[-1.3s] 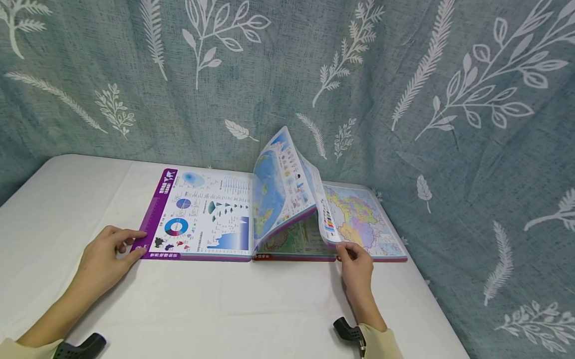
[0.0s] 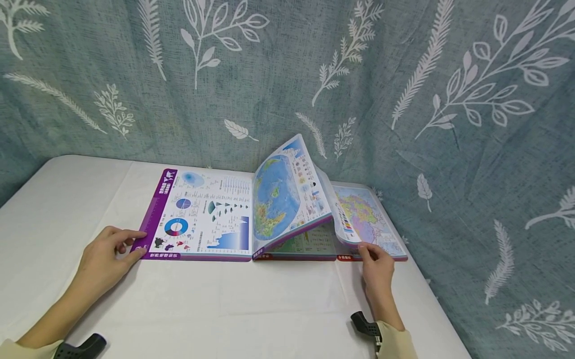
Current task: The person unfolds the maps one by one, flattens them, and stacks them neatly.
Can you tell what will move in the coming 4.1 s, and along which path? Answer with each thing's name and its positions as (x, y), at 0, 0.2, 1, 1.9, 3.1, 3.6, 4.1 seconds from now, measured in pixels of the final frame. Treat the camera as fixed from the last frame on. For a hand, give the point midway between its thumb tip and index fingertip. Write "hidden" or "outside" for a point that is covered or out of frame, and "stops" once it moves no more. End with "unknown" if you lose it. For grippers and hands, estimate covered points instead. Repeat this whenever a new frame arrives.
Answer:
purple-bordered fold-out world map: (268, 206) (269, 207) (271, 210) (273, 212) stops
right hand: (365, 242) (370, 243) (384, 245) (402, 247) (417, 254) stops

